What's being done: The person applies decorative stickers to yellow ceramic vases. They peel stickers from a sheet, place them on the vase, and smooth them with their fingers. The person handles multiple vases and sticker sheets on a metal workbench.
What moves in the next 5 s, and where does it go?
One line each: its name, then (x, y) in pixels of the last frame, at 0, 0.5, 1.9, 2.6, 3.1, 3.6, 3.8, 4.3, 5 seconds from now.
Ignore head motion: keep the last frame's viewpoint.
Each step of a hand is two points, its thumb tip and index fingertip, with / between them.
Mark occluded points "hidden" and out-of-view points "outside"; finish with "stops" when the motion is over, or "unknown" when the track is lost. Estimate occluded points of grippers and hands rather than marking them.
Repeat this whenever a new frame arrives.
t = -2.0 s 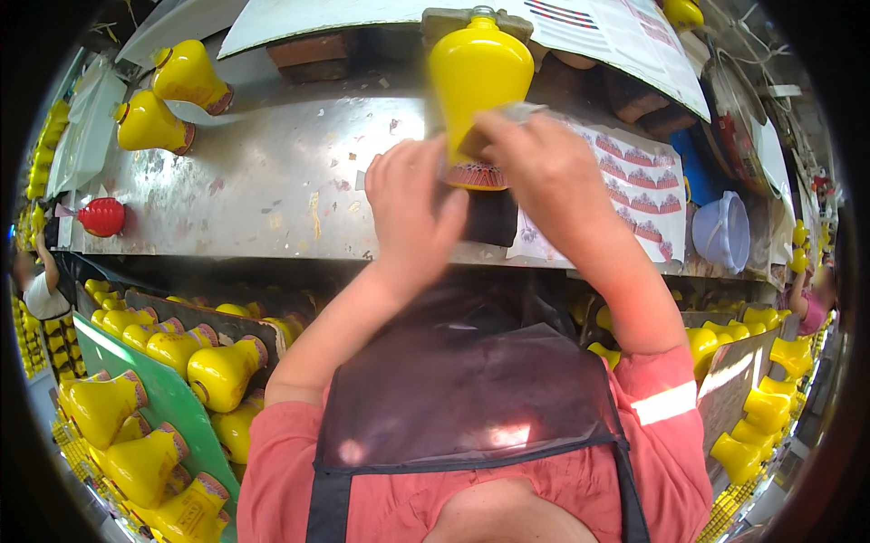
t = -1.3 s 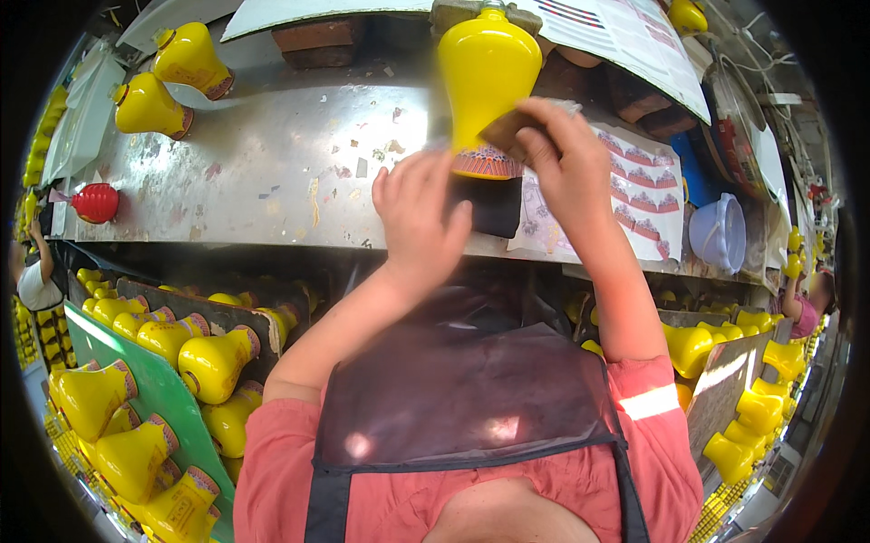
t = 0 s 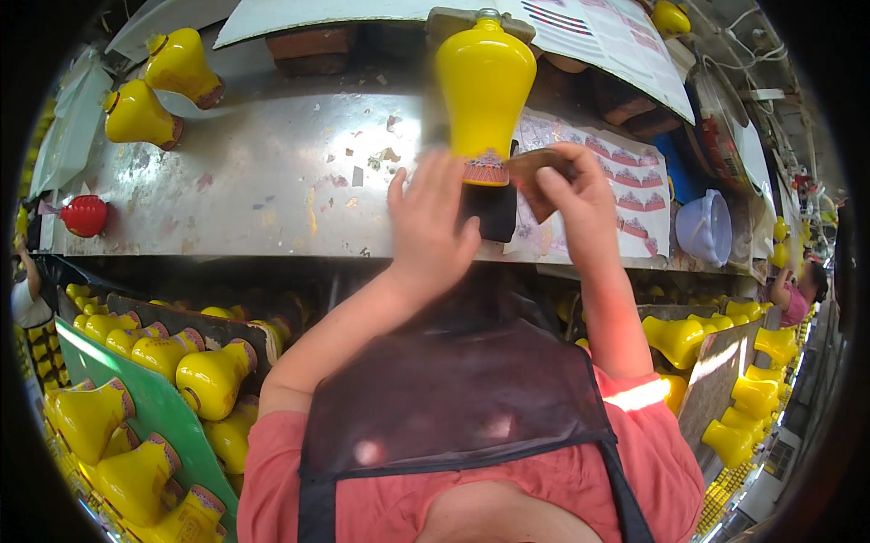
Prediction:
brown flat scraper: (536, 182) hidden (500, 233) (522, 225) (522, 232) (517, 233) stops
small grey wiping cloth: (501, 200) (493, 165) hidden (530, 163) (525, 164) stops
left hand: (467, 220)/(457, 156) (461, 217)/(450, 155) (486, 196)/(478, 151) (470, 174)/(453, 97) (477, 185)/(446, 108) (449, 154)/(437, 119) (452, 154)/(440, 121) (448, 157)/(439, 121) (463, 208)/(445, 151)
right hand: (547, 164)/(543, 152) (493, 194)/(474, 172) (477, 172)/(527, 99) (495, 165)/(524, 110) (507, 161)/(524, 109) (495, 170)/(520, 110) (488, 172)/(520, 112) stops

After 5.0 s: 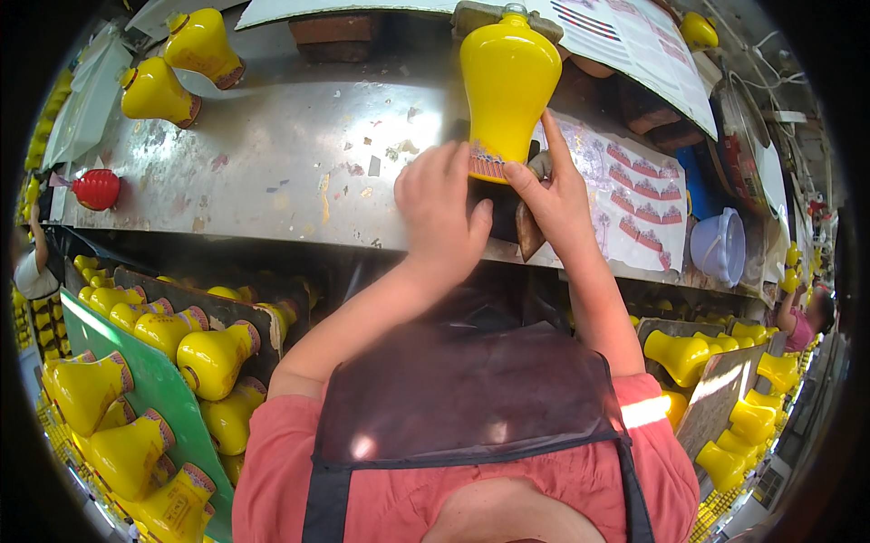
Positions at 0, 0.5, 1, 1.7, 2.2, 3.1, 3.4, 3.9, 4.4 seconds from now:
brown flat scraper: (529, 231) (533, 235) (541, 237) (525, 245) (532, 242) (539, 239) (549, 233) (541, 236) (536, 236)
small grey wiping cloth: (540, 166) (543, 169) (551, 176) (542, 174) (542, 169) (553, 167) (557, 167) (529, 194) (528, 188)
pink patterned border sticker: hidden hidden hidden (491, 163) (495, 162) (516, 167) (522, 160) (506, 170) (504, 172)
left hand: (479, 205)/(465, 146) (496, 185)/(492, 121) (496, 173)/(490, 91) (460, 161)/(463, 105) (478, 168)/(468, 105) (497, 162)/(466, 94) (509, 162)/(469, 91) (482, 157)/(460, 98) (489, 169)/(464, 98)
right hand: (505, 167)/(540, 118) (509, 168)/(544, 119) (517, 172)/(547, 131) (509, 177)/(535, 141) (508, 173)/(528, 142) (519, 171)/(524, 166) (530, 162)/(538, 148) (525, 159)/(519, 141) (512, 165)/(510, 137)

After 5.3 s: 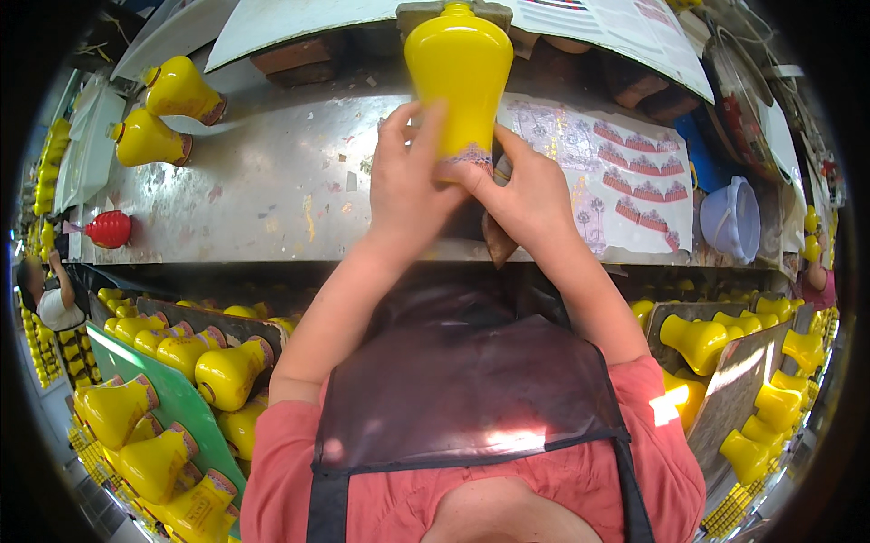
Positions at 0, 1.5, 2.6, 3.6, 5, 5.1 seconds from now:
brown flat scraper: (498, 236) (513, 236) (512, 232) (517, 223) (521, 156) (510, 170)
right hand: (468, 168)/(489, 133) (478, 158)/(479, 124) (478, 156)/(477, 126) (500, 140)/(485, 125) (514, 163)/(525, 134) (507, 168)/(518, 139)

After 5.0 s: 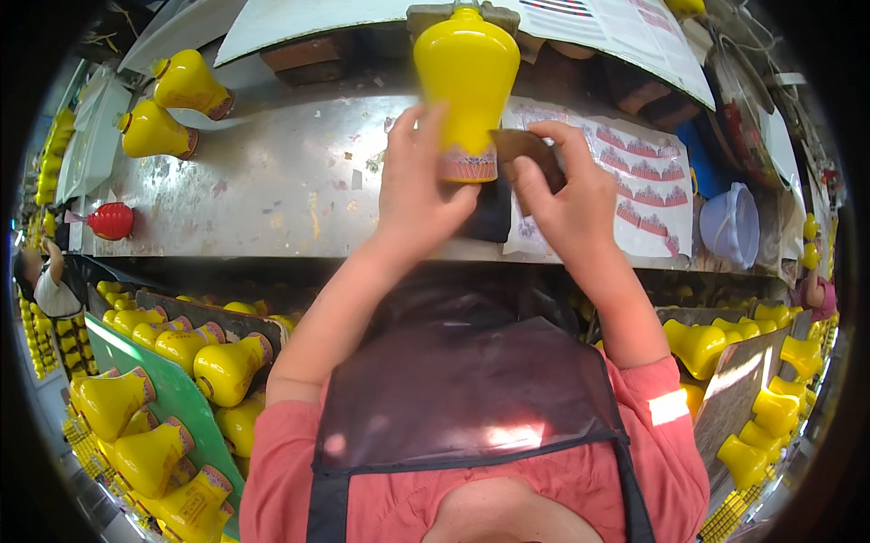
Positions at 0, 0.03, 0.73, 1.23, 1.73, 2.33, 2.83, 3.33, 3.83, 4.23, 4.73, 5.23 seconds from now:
yellow ceramic vase: (466, 90) (466, 88) (466, 87) (466, 88) (466, 86) (466, 86) (465, 87) (466, 86) (466, 87) (463, 84) (457, 76) (453, 76)
brown flat scraper: (526, 157) (515, 171) (510, 178) (515, 132) (501, 200) (519, 201) (500, 195) (514, 132) (510, 124) (483, 140) stops
left hand: (463, 176)/(442, 101) (462, 175)/(448, 101) (472, 182)/(447, 97) (473, 177)/(439, 90) (463, 169)/(450, 91) (464, 171)/(442, 90) (470, 173)/(437, 88) (474, 176)/(436, 91) (471, 174)/(434, 91) (463, 173)/(430, 95) (444, 155)/(424, 98) (424, 153)/(433, 120)
right hand: (519, 164)/(530, 136) (512, 169)/(523, 141) (510, 169)/(517, 141) (500, 143)/(511, 127) (513, 184)/(524, 161) (523, 177)/(530, 159) (508, 177)/(513, 154) (505, 148)/(500, 119) (506, 152)/(503, 118) (506, 138)/(503, 104) (501, 123)/(496, 86) (485, 125)/(487, 87)

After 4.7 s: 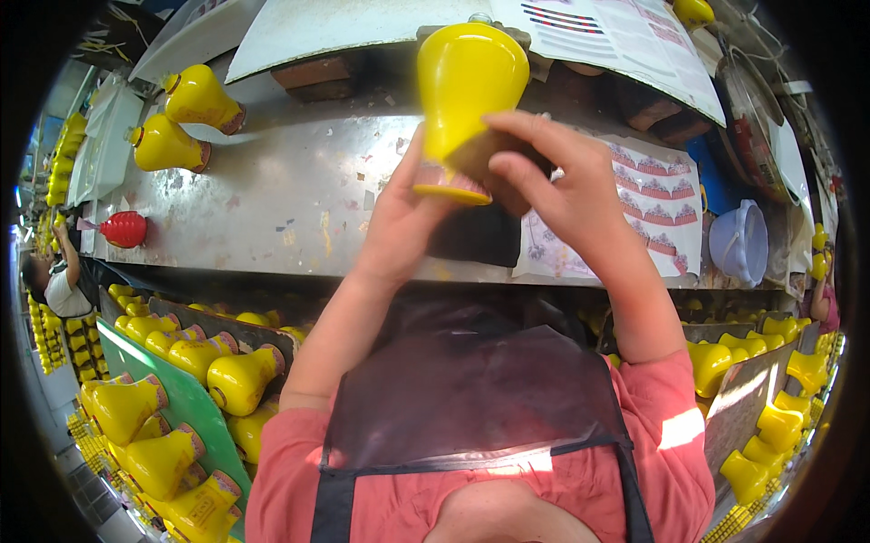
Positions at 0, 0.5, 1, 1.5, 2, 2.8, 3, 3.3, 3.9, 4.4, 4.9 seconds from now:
yellow ceramic vase: (468, 100) (463, 100) (472, 108) (479, 116) (475, 110) (462, 96) (461, 97) (464, 93) (469, 108) (479, 113) (479, 111)
brown flat scraper: (492, 163) (488, 166) (536, 180) (489, 217) (514, 223) (488, 176) (503, 137) (473, 155) (463, 220) (481, 205) (504, 159)
small grey wiping cloth: hidden hidden (552, 164) (526, 210) (550, 202) hidden hidden hidden (511, 213) (529, 205) (568, 155)
left hand: (454, 182)/(435, 121) (434, 179)/(444, 144) (467, 194)/(436, 128) (467, 205)/(453, 143) (469, 195)/(444, 119) (413, 167)/(434, 140) (427, 170)/(439, 143) (439, 172)/(439, 135) (463, 190)/(429, 131) (453, 199)/(445, 142) (487, 186)/(433, 108)
right hand: (511, 150)/(506, 113) (495, 152)/(497, 114) (518, 209)/(528, 193) (505, 225)/(506, 211) (525, 199)/(533, 185) (501, 156)/(511, 123) (500, 139)/(510, 113) (485, 140)/(481, 114) (504, 207)/(499, 192) (508, 226)/(502, 216) (512, 170)/(517, 143)

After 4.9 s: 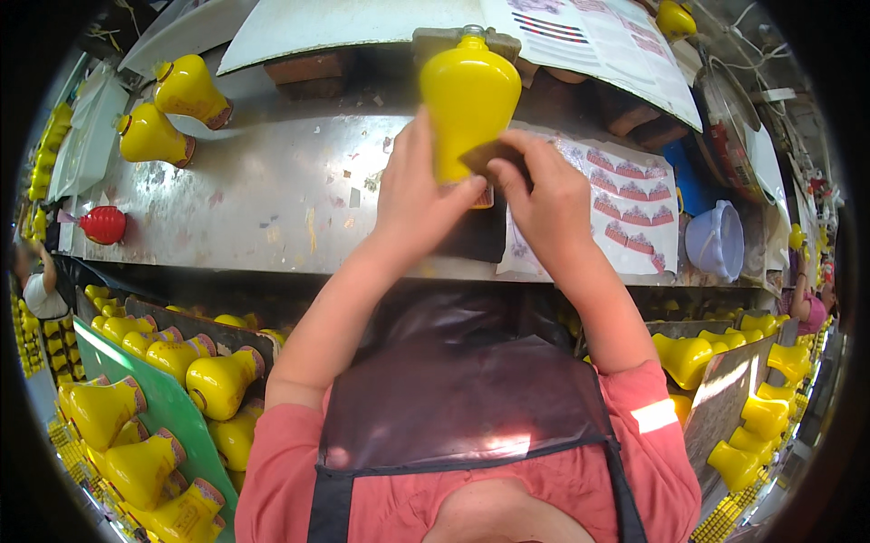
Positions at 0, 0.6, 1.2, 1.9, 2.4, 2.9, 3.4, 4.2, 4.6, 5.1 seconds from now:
yellow ceramic vase: (469, 111) (462, 122) (449, 136) (461, 130) (477, 111) (468, 100) (468, 100) (468, 100) (453, 107) (458, 77)
brown flat scraper: (492, 157) (575, 158) (645, 91) (633, 128) (637, 123) (596, 248) (555, 222) (567, 202) (557, 147) (525, 7)
small grey wiping cloth: (553, 155) (590, 107) hidden hidden hidden hidden hidden hidden hidden outside
red lettering sticker: hidden (665, 36) (644, 43) (664, 78) (646, 97) (607, 115) (489, 176) (478, 155) (460, 109) (445, 66)
left hand: (473, 184)/(424, 108) (458, 123)/(411, 78) (441, 151)/(419, 109) (453, 145)/(430, 111) (488, 135)/(446, 79) (522, 147)/(535, 129) (482, 147)/(471, 101) (481, 146)/(458, 94) (471, 123)/(439, 78) (489, 182)/(445, 108)
right hand: (500, 168)/(506, 141) (578, 117)/(569, 126) (648, 60)/(648, 62) (644, 118)/(654, 94) (677, 97)/(645, 95) (573, 133)/(512, 134) (490, 139)/(492, 143) (494, 138)/(495, 121) (488, 76)/(487, 56) outside

